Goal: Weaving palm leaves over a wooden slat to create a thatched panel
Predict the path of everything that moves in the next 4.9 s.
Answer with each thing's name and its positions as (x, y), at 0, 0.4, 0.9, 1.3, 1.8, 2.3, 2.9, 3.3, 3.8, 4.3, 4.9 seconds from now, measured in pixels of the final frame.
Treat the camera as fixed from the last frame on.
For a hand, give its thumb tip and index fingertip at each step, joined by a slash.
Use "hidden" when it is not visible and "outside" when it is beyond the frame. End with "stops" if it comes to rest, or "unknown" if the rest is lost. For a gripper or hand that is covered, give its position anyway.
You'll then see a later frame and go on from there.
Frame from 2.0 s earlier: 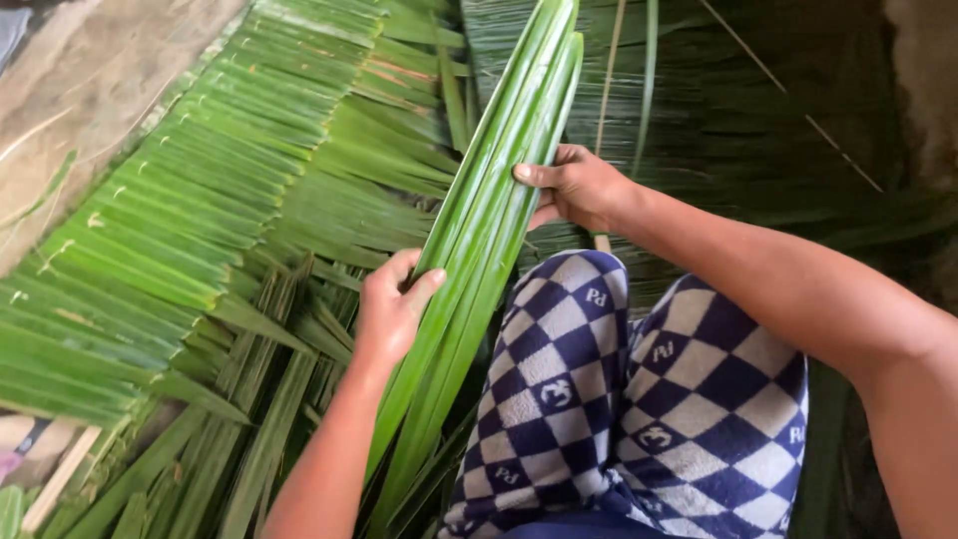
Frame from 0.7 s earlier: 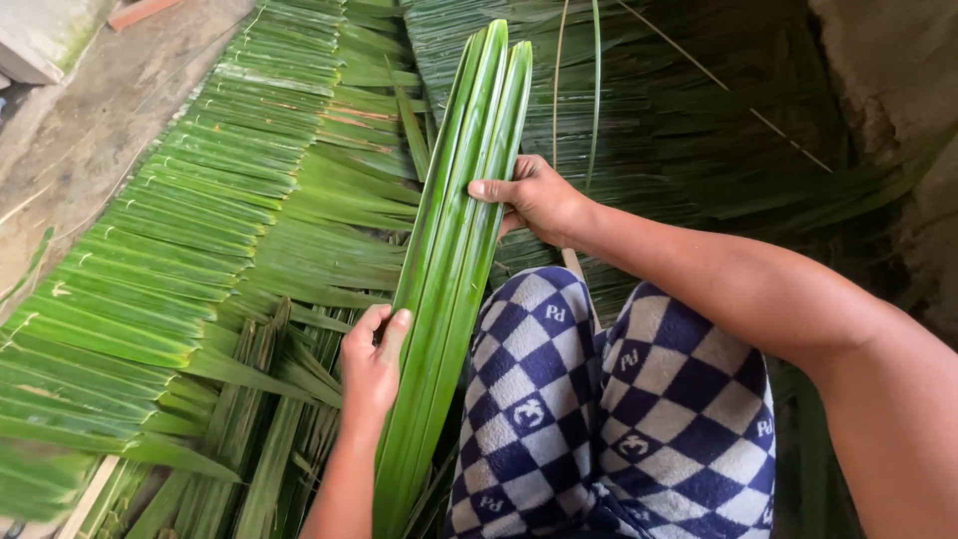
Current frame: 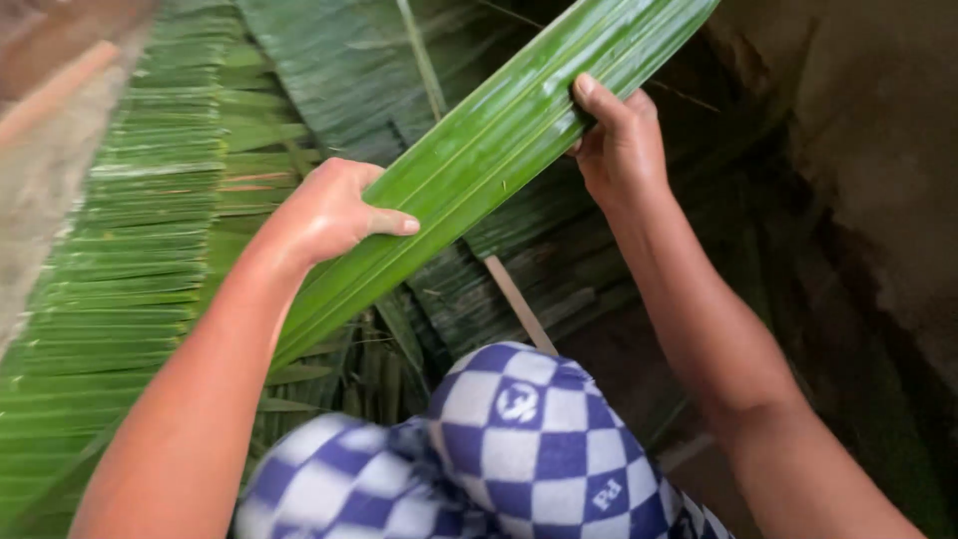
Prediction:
bunch of green palm leaflets: (476, 162) (537, 293) (511, 291) (514, 289) (500, 289) (488, 291) (495, 285) stops
left hand: (401, 234)/(400, 209) (500, 319)/(479, 299) (490, 289)/(466, 280) (493, 291)/(467, 280) (488, 288)/(464, 277) (487, 286)/(468, 270) (488, 283)/(466, 268) (492, 280)/(468, 268) (487, 282)/(461, 274) (486, 286)/(465, 275) (493, 277)/(467, 267)
right hand: (589, 85)/(580, 82) (589, 246)/(608, 262) (578, 261)/(591, 274) (575, 255)/(583, 267) (540, 267)/(536, 276) (517, 263)/(523, 272) (519, 259)/(525, 266) (525, 260)/(528, 269) (514, 265)/(526, 272) (519, 255)/(528, 271) (522, 255)/(532, 272)

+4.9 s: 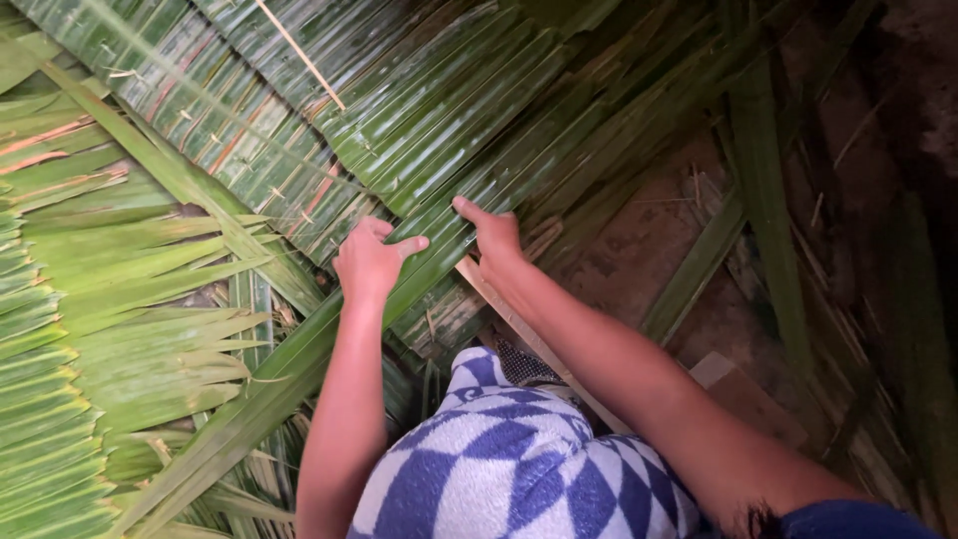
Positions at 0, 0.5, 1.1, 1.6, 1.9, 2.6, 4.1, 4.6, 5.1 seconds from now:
bunch of green palm leaflets: (434, 244) (411, 239) (444, 211) (486, 177) (493, 182) (490, 181) (466, 171) (469, 171) (481, 151)
thatched palm panel on wooden slat: (397, 90) (397, 90) (424, 104) (377, 117) (387, 122) (397, 143) (383, 144) (386, 143) (389, 110)
left hand: (423, 246)/(389, 236) (450, 258)/(384, 248) (441, 192)/(421, 191) (397, 226)/(396, 213) (413, 228)/(404, 220) (418, 229)/(408, 224) (397, 248)/(411, 265) (396, 245)/(411, 263) (400, 202)/(395, 200)
right hand: (455, 200)/(477, 211) (446, 184)/(466, 193) (456, 174)/(473, 184) (585, 95)/(556, 85) (568, 151)/(544, 146) (441, 197)/(459, 203) (430, 194)/(453, 192) (428, 195)/(449, 195) (434, 189)/(457, 184)

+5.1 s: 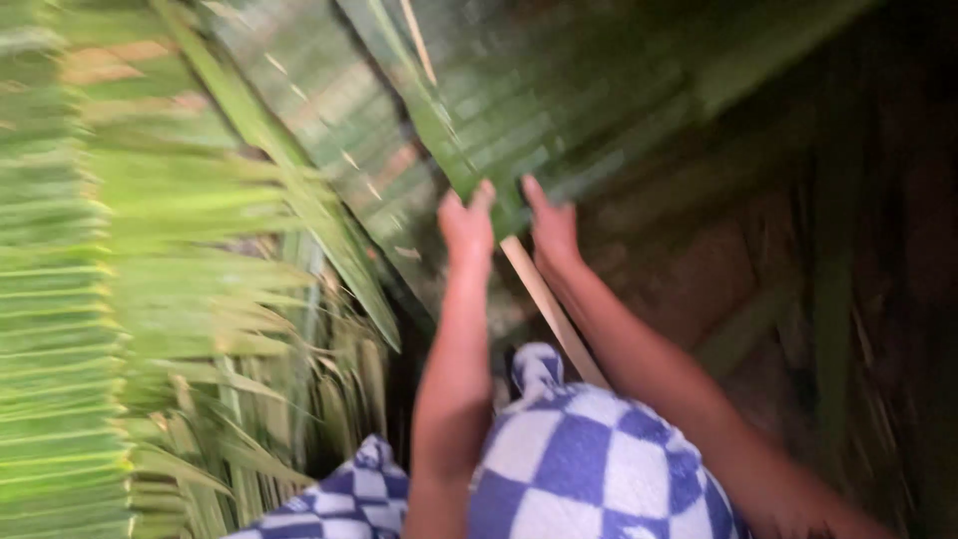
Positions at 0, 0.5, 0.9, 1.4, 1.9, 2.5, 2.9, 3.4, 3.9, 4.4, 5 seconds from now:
bunch of green palm leaflets: (576, 157) (581, 180) (597, 181) (587, 175) (590, 176) (571, 178) (573, 196) (552, 193) (566, 192) (563, 191) (562, 205)
thatched palm panel on wooden slat: (516, 97) (523, 89) (542, 89) (532, 73) (531, 103) (510, 97) (501, 87) (489, 103) (507, 137) (501, 118) (486, 96)
left hand: (488, 187)/(480, 185) (500, 197)/(490, 196) (514, 204)/(512, 202) (515, 262)/(521, 278) (509, 250)/(495, 246) (499, 195)/(482, 185) (497, 194)/(476, 183) (481, 206)/(469, 204) (490, 258)/(484, 263) (492, 197)/(469, 195) (492, 209)/(474, 204)
right hand: (524, 182)/(539, 184) (531, 200)/(528, 202) (546, 208)/(542, 205) (539, 187)/(561, 199) (532, 184)/(549, 200) (514, 193)/(538, 184) (518, 198)/(541, 189) (510, 207)/(524, 201) (518, 200)/(530, 199) (507, 197)/(525, 198) (594, 182)/(597, 206)

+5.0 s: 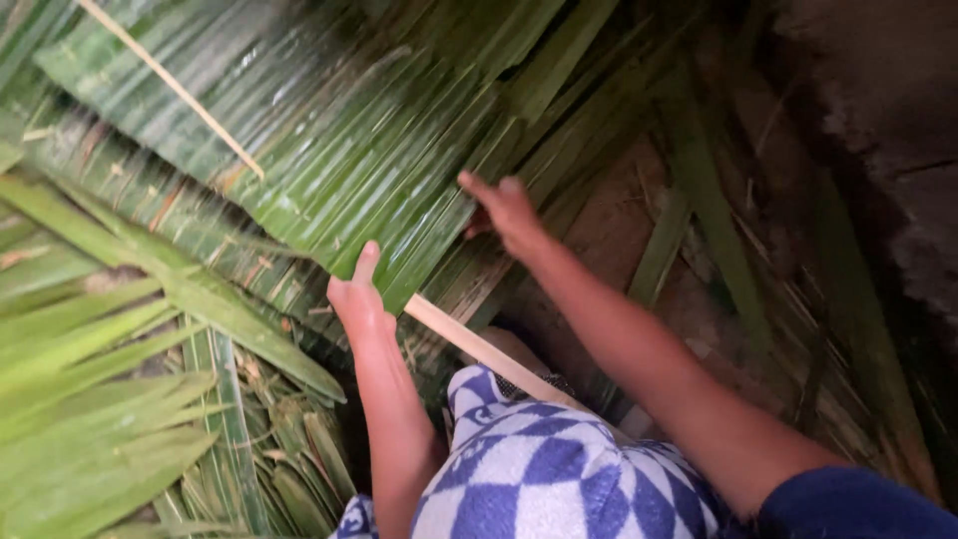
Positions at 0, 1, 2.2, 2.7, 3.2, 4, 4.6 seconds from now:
thatched palm panel on wooden slat: (314, 135) (320, 125) (337, 121) (344, 151) (346, 150) (342, 152) (338, 129)
left hand: (373, 244)/(356, 244) (372, 246)/(372, 239) (365, 243)/(360, 243) (367, 248)/(364, 247) (340, 237)/(280, 254) (323, 247)/(327, 250) (295, 252)/(283, 252)
right hand: (462, 177)/(478, 195) (515, 116)/(526, 109) (390, 230)/(403, 239) (381, 230)/(403, 231) (387, 231)/(415, 229) (381, 234)/(405, 233) (386, 233)/(416, 229)

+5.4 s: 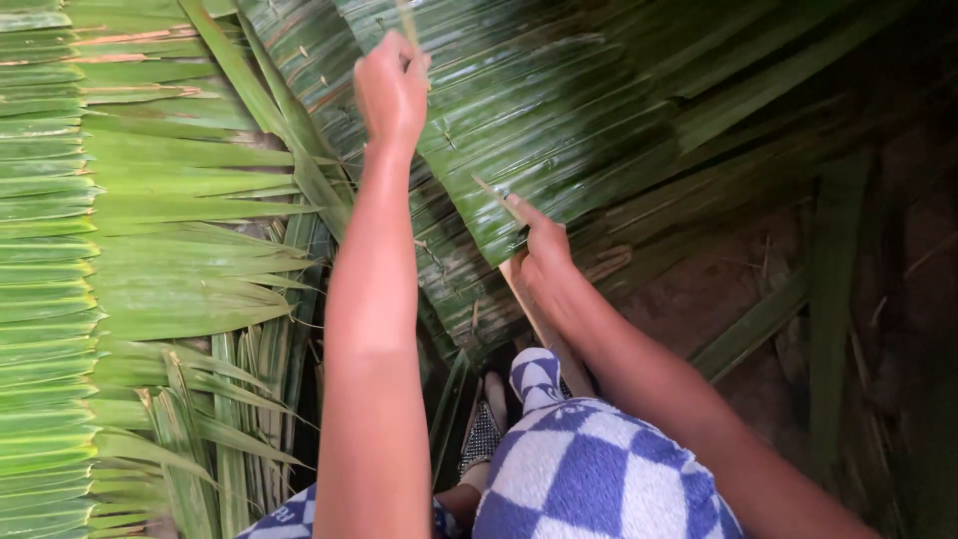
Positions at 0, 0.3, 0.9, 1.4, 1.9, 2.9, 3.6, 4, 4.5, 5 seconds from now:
thin stitching strip: (407, 27) (801, 123) (523, 430) (846, 383) (855, 296) (775, 302) (897, 232) (825, 244) (874, 208) (855, 279)
thatched palm panel on wooden slat: (516, 97) (519, 99) (507, 99) (508, 93) (507, 94) (510, 108) (508, 112) (501, 119) (507, 118) (509, 120)
left hand: (420, 55)/(416, 64) (404, 16)/(393, 46) (487, 183)/(477, 183) (498, 180)/(492, 182) (498, 173)/(485, 175) (481, 195)/(477, 182) (470, 198)/(483, 208) (479, 193)/(494, 205) (476, 199)/(481, 206) (483, 203)/(476, 202)
right hand: (517, 202)/(508, 205) (511, 198)/(540, 212) (509, 181)/(509, 196) (511, 176)/(516, 190) (518, 173)/(514, 190) (525, 166)/(520, 194) (519, 174)/(514, 191) (512, 177)/(523, 192) (511, 177)/(534, 196) (512, 178)/(541, 198)

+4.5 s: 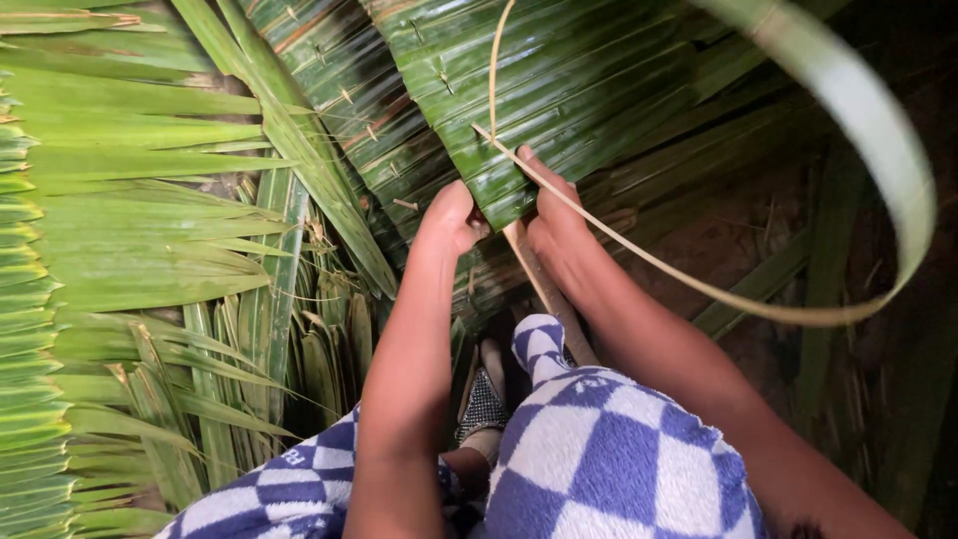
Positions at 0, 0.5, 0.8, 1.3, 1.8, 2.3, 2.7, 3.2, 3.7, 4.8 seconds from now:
bunch of green palm leaflets: (566, 142) (566, 144) (566, 146) (574, 141) (587, 141) (585, 131) (582, 132) (576, 124) (581, 121) (580, 136)
thin stitching strip: (906, 195) (877, 270) (738, 201) (589, 247) (589, 247) (472, 87) (463, 88) (458, 75) (468, 2) (468, 2)
thatched palm panel on wooden slat: (516, 75) (518, 77) (514, 74) (517, 65) (519, 8) (516, 14) (520, 30) (509, 24) (513, 21) (519, 39)
left hand: (476, 165)/(480, 173) (484, 171)/(475, 169) (449, 136)/(458, 146) (483, 190)/(449, 161) (568, 508)/(543, 196) outside (456, 73)/(449, 76) (522, 169)/(509, 194) (495, 212)/(502, 166) (495, 119)/(468, 128)
right hand: (519, 143)/(540, 165) (519, 144)/(547, 167) (521, 142)/(546, 166) (523, 153)/(528, 165) (524, 149)/(518, 158) (531, 154)/(521, 153) (525, 150)/(518, 149) (515, 144)/(518, 153) (523, 139)/(528, 150) (531, 135)/(540, 155)

